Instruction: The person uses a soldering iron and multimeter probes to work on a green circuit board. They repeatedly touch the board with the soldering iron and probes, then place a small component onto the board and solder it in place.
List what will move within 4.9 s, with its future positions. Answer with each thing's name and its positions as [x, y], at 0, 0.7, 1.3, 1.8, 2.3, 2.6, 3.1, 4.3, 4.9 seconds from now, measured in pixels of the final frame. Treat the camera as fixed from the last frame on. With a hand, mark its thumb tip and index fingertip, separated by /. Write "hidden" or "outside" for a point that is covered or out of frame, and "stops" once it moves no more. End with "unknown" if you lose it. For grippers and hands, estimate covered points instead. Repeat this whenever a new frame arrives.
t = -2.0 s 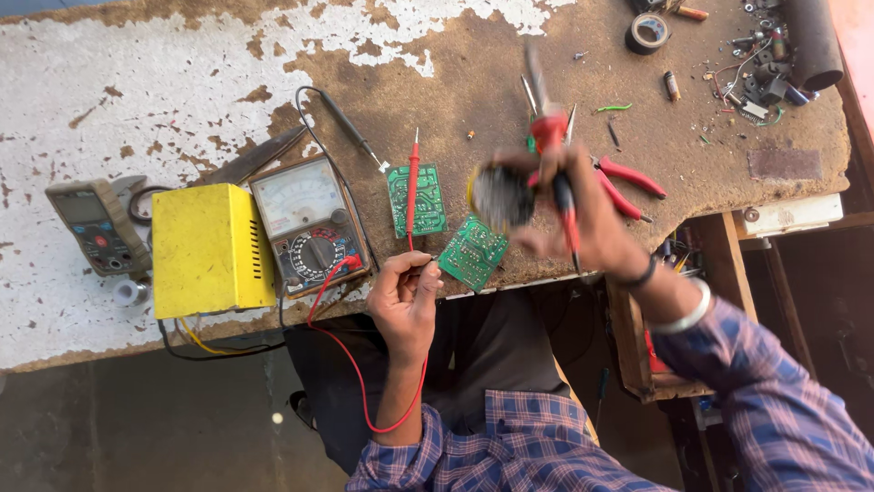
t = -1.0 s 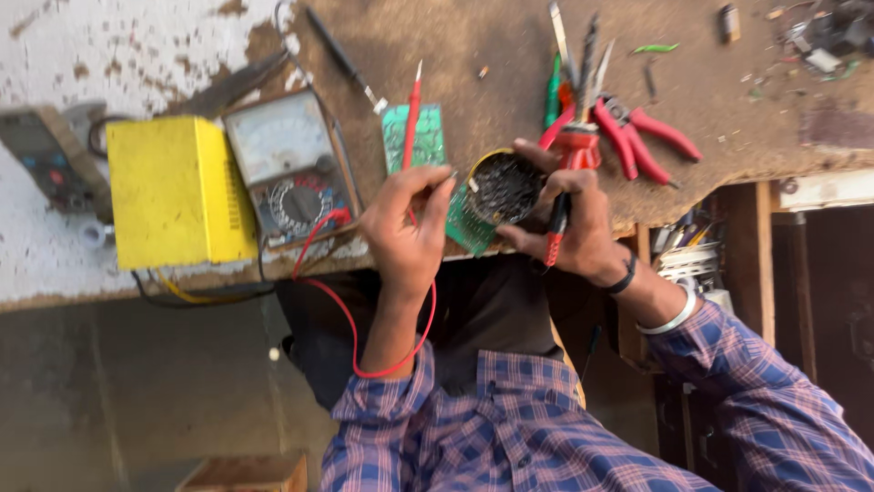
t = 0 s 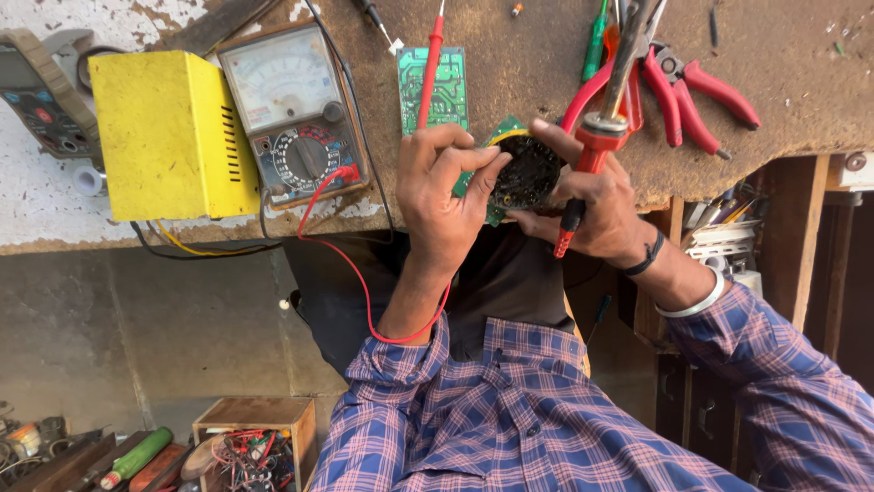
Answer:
red and black soldering iron: [599, 139] [593, 149] [645, 101] [689, 96] [678, 112] [679, 122] [686, 115] [690, 99] [690, 109]
round yellow tin of small parts: [523, 169] [525, 175] [550, 141] [580, 127] [574, 146] [576, 149] [580, 145] [582, 136] [580, 149]
green circuit board with white connector: [432, 90] [432, 90] [432, 90] [432, 90] [460, 109] [476, 105] [417, 91] [402, 71] [406, 71]
red multimeter probe: [432, 68] [432, 68] [432, 68] [432, 68] [462, 97] [518, 126] [477, 106] [496, 88] [496, 88]
left hand: [508, 158]/[488, 153] [512, 158]/[488, 159] [487, 151]/[467, 151] [461, 152]/[421, 127] [505, 149]/[416, 106] [516, 155]/[416, 118] [462, 138]/[384, 99] [450, 132]/[445, 117] [448, 139]/[464, 112]
right hand: [516, 220]/[567, 184] [520, 229]/[566, 204] [534, 195]/[601, 155] [559, 186]/[636, 144] [560, 191]/[633, 157] [563, 199]/[637, 165] [564, 193]/[643, 158] [564, 193]/[642, 150] [564, 211]/[640, 161]

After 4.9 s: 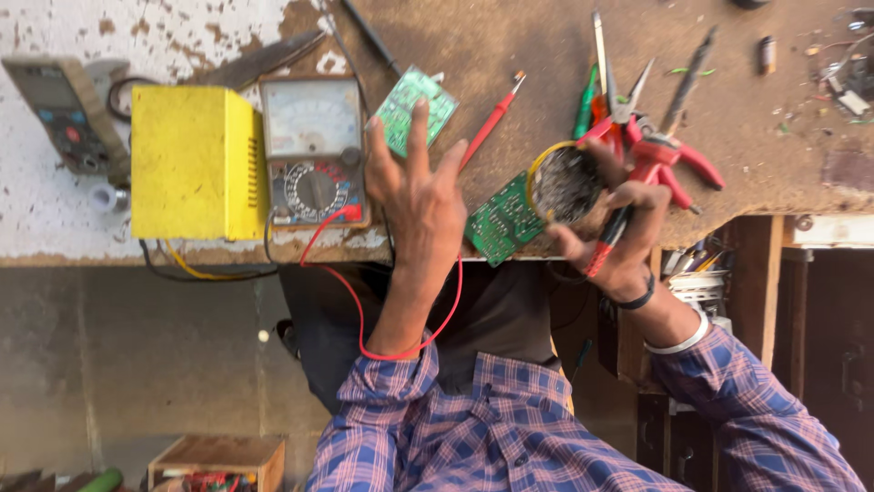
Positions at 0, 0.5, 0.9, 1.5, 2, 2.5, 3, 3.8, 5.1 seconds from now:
red and black soldering iron: [654, 154] [599, 158] [562, 205] [556, 211] [584, 183] [787, 88] [817, 74] [608, 158] [569, 183]
round yellow tin of small parts: [564, 183] [534, 198] [512, 245] [513, 249] [529, 221] [684, 108] [679, 121] stops
green circuit board with white connector: [415, 112] [416, 107] [418, 106] [429, 107] [429, 115] [433, 121] [434, 122] [453, 143] [489, 175]
green circuit board: [504, 221] [504, 221] [512, 197] [530, 187] [534, 163] [534, 163] [534, 163] [545, 156] [558, 143]
left hand: [449, 171]/[464, 149] [447, 179]/[459, 159] [449, 159]/[435, 154] [441, 155]/[428, 150] [448, 157]/[436, 150] [426, 158]/[414, 148] [426, 157]/[418, 150] [441, 164]/[433, 158] [459, 183]/[453, 176]
right hand: [550, 237]/[614, 197] [524, 243]/[577, 207] [520, 292]/[555, 253] [516, 289]/[549, 254] [523, 267]/[564, 228] [654, 143]/[721, 121] [686, 125]/[736, 111] [548, 201]/[567, 192] [517, 233]/[545, 221]

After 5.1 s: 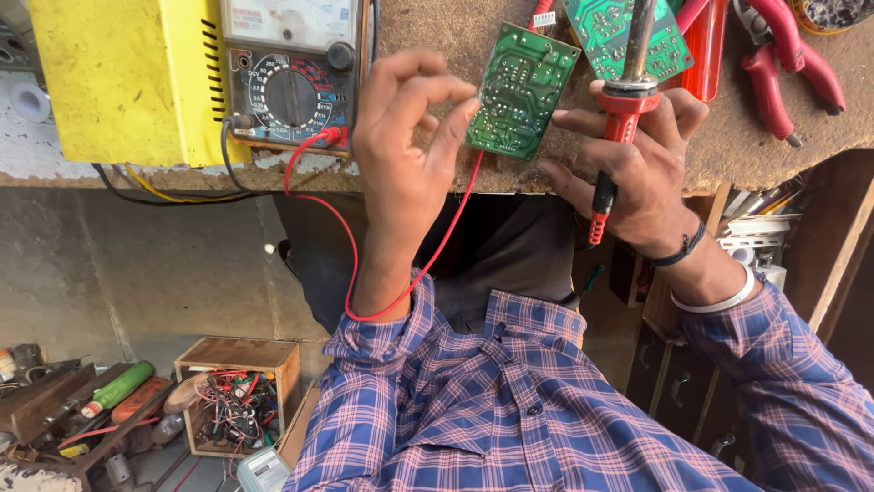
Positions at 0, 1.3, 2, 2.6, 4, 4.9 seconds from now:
red and black soldering iron: [627, 104] [667, 94] [647, 113] outside [840, 100] [803, 140]
green circuit board with white connector: [522, 92] [519, 95] [513, 104] [521, 109] stops
small black electronic component: hidden [473, 92] [475, 98] hidden [482, 108] [482, 111]
left hand: [480, 101]/[472, 90] [469, 98]/[463, 86] [471, 104]/[465, 91] [474, 120]/[472, 102] stops
right hand: [548, 167]/[588, 154] [559, 170]/[611, 137] [682, 228]/[683, 115] [873, 94]/[868, 91] outside/[838, 112] [869, 159]/[860, 146]

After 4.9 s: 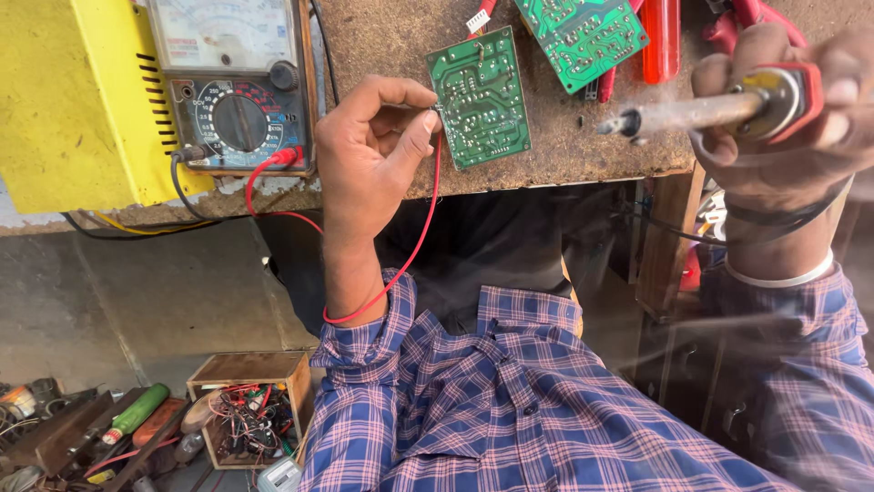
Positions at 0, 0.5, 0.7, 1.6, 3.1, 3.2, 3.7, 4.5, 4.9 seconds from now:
red and black soldering iron: [778, 104] [774, 193] [867, 148] outside outside outside outside [709, 74] [719, 92]
left hand: [431, 116]/[425, 98] [431, 121]/[426, 106] [435, 120]/[432, 101] [437, 96]/[430, 80] [434, 108]/[431, 90] [434, 108]/[431, 92] [430, 111]/[427, 95] [435, 114]/[429, 96] [435, 118]/[429, 101]
right hand: [849, 118]/[837, 105] [861, 176]/[871, 210] outside outside outside outside outside [753, 43]/[731, 109] [762, 71]/[709, 126]

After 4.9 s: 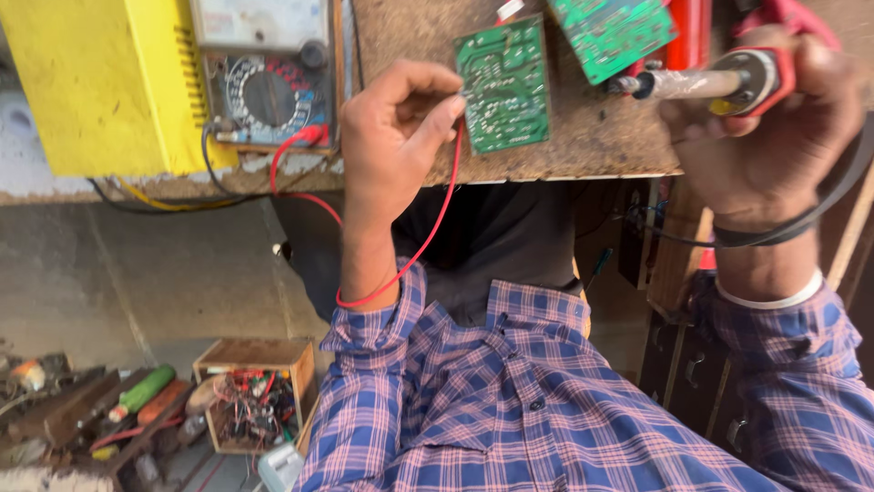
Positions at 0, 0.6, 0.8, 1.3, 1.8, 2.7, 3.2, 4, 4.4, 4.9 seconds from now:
red and black soldering iron: [754, 81] [636, 138] [628, 134] [595, 152] [591, 158] [610, 175] [627, 145] [613, 160] [586, 174] [577, 176]
green circuit board with white connector: [503, 85] [507, 89] [507, 92] [508, 96] [507, 99] stops
small black electronic component: [463, 92] [472, 96] stops
left hand: [459, 100]/[453, 82] [466, 105]/[461, 86] [466, 102]/[463, 90] [463, 103]/[463, 92] [464, 105]/[463, 93] [465, 105]/[465, 96] [469, 105]/[463, 93] stops
right hand: [802, 60]/[741, 116] [664, 160]/[675, 137] [648, 163]/[663, 139] [609, 181]/[626, 154] [606, 187]/[623, 163] [630, 200]/[641, 174] [649, 174]/[667, 143] [623, 181]/[643, 158] [590, 197]/[615, 179] [583, 199]/[606, 177]

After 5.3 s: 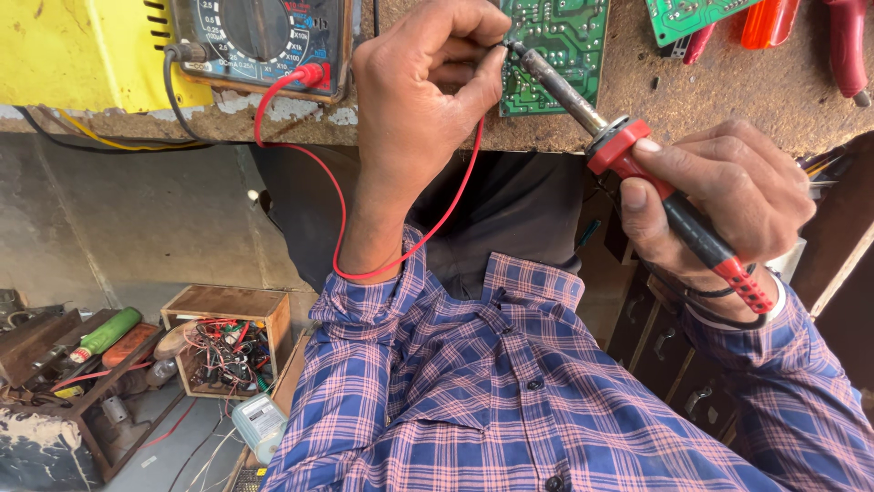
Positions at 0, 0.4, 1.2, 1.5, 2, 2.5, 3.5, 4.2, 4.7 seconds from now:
red and black soldering iron: [619, 146] [630, 150] [620, 159] [613, 153] [615, 154] [744, 70] [676, 61] [831, 27] [750, 40]
green circuit board with white connector: [553, 51] [550, 50] [550, 54] [551, 54] [552, 55] [557, 53] [561, 48] [574, 54] [579, 64]
small black electronic component: [507, 41] [504, 40] [504, 46] [506, 46] [507, 48] [510, 47] [509, 49] [516, 49] [522, 58]
left hand: [502, 50]/[494, 25] [500, 47]/[492, 26] [500, 51]/[489, 34] [504, 53]/[489, 37] [504, 51]/[489, 35] [509, 54]/[497, 34] [511, 60]/[505, 30] [515, 79]/outside [520, 81]/outside
right hand: [619, 176]/[652, 153] [633, 181]/[664, 152] [624, 185]/[654, 157] [615, 186]/[650, 160] [617, 188]/[651, 162] [728, 147]/[774, 83] [664, 134]/[713, 72] [601, 161]/[733, 74] [559, 148]/[646, 83]

